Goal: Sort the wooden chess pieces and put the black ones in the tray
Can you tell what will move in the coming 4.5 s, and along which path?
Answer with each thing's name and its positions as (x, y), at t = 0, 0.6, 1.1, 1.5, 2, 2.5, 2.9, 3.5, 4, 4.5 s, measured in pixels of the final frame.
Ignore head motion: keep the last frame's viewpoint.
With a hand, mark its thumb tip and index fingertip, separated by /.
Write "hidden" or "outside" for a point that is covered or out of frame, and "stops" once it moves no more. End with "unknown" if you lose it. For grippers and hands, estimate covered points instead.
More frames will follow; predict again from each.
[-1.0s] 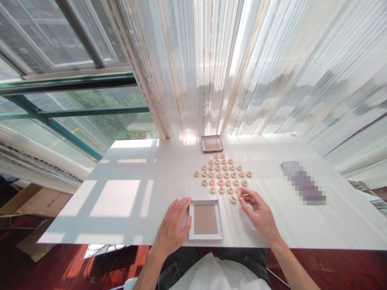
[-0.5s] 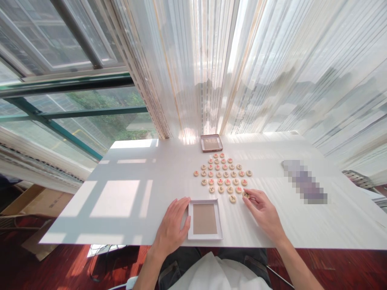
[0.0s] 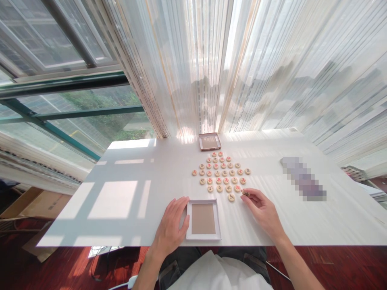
white square tray: (203, 219) (211, 219) stops
round wooden chess piece, black character: (246, 194) (247, 194) (247, 193) (245, 194) (243, 193) (242, 197) (214, 205) (201, 202) (199, 203) (200, 206)
left hand: (186, 217)/(190, 200) (193, 215)/(197, 199) stops
right hand: (243, 197)/(244, 191) (246, 197)/(245, 190) (244, 197)/(244, 188) (243, 198)/(243, 189) (242, 198)/(241, 189) (240, 200)/(238, 193) (215, 208)/(211, 204) (204, 203)/(200, 201) (202, 204)/(199, 204) (201, 206)/(198, 203)

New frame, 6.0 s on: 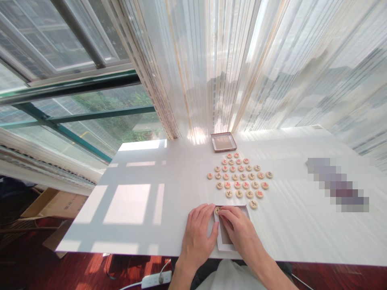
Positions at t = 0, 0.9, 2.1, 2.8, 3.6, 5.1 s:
round wooden chess piece, black character: (229, 194) (229, 194) (229, 191) (259, 214) (269, 205) (270, 210)
left hand: (214, 223)/(217, 206) (213, 219)/(216, 204) (229, 194)/(230, 192) (259, 217)/(267, 215) (217, 229)/(218, 209) (217, 228)/(218, 208)
right hand: (225, 216)/(217, 214) (278, 220)/(273, 215) (287, 220)/(281, 216) (265, 214)/(257, 205) (270, 210)/(265, 200) (275, 208)/(269, 202)

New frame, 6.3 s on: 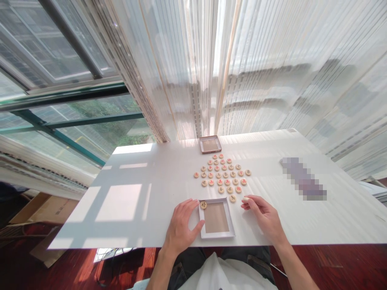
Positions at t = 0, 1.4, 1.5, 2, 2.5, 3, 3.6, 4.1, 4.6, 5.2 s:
round wooden chess piece, black character: (246, 204) (210, 205) stops
left hand: (200, 219)/(200, 203) (201, 221)/(201, 203) (201, 221)/(201, 203) (201, 220)/(201, 203) (201, 221)/(200, 203) (201, 220)/(200, 203) (196, 214)/(198, 201) (199, 196)/(202, 187) (200, 183)/(203, 176) (197, 209)/(198, 198)
right hand: (248, 200)/(245, 199) (213, 208)/(207, 206) (214, 208)/(208, 206) (214, 208)/(208, 208) (233, 204)/(228, 200) (261, 201)/(259, 196) (260, 202)/(258, 197) (260, 202)/(258, 197) (261, 202)/(258, 198) (253, 179)/(252, 173)

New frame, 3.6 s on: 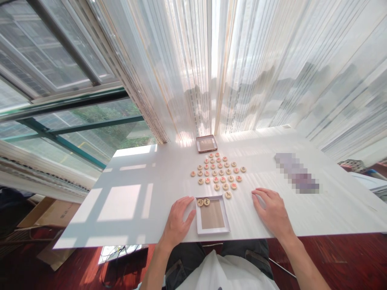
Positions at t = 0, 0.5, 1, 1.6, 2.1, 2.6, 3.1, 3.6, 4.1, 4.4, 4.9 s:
round wooden chess piece, black character: (243, 169) (243, 169) (243, 169) (243, 169) (244, 168) (252, 179) (253, 183) (254, 185) (256, 184) (249, 188) (222, 205)
left hand: (193, 210)/(194, 199) (195, 193)/(198, 184) (196, 181)/(199, 174) (194, 206)/(194, 196) (196, 211)/(198, 199) (196, 210)/(198, 199) (196, 210)/(197, 199) (195, 211)/(198, 199) (196, 211)/(197, 199) (195, 210)/(197, 198) (211, 212)/(212, 203)
right hand: (255, 197)/(253, 193) (255, 197)/(253, 193) (256, 197)/(253, 194) (248, 175)/(247, 170) (244, 171)/(242, 168) (252, 184)/(251, 177) (253, 189)/(252, 182) (254, 189)/(253, 182) (255, 188)/(254, 180) (251, 191)/(247, 184) (224, 208)/(219, 200)

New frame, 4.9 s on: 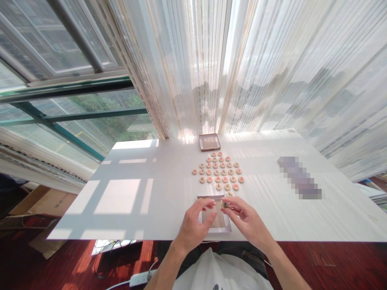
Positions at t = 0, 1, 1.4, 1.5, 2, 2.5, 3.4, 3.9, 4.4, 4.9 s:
round wooden chess piece, black character: (225, 205) (216, 210) (220, 208) (223, 207) (222, 203) (219, 203) (214, 201) stops
left hand: (214, 213)/(215, 203) (214, 212)/(216, 206) (201, 210)/(203, 204) (198, 211)/(199, 202) (199, 214)/(202, 203) stops
right hand: (228, 209)/(222, 200) (220, 216)/(215, 206) (224, 212)/(220, 207) (226, 210)/(223, 205) (224, 205)/(222, 204) (221, 205)/(219, 202) (219, 204)/(217, 202) (217, 203)/(214, 203) stops

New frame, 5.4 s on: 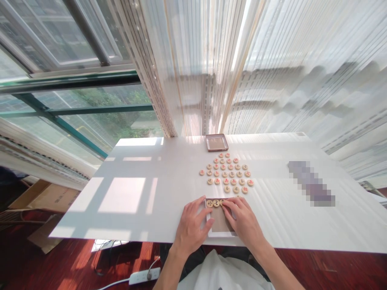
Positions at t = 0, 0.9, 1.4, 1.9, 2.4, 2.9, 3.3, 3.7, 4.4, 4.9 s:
round wooden chess piece, black character: (209, 167) (209, 167) (209, 167) (209, 167) (209, 167) (209, 167) (209, 167) (209, 167) (203, 161) (197, 161)
left hand: (211, 218)/(213, 211) (206, 214)/(207, 202) (205, 212)/(208, 200) (201, 204)/(204, 196) (206, 183)/(208, 177) (211, 183)/(213, 177) (211, 178)/(213, 173) (210, 170)/(211, 165) (204, 161)/(204, 161) (201, 163)/(200, 160)
right hand: (226, 208)/(221, 204) (258, 209)/(253, 206) (260, 209)/(257, 209) stops

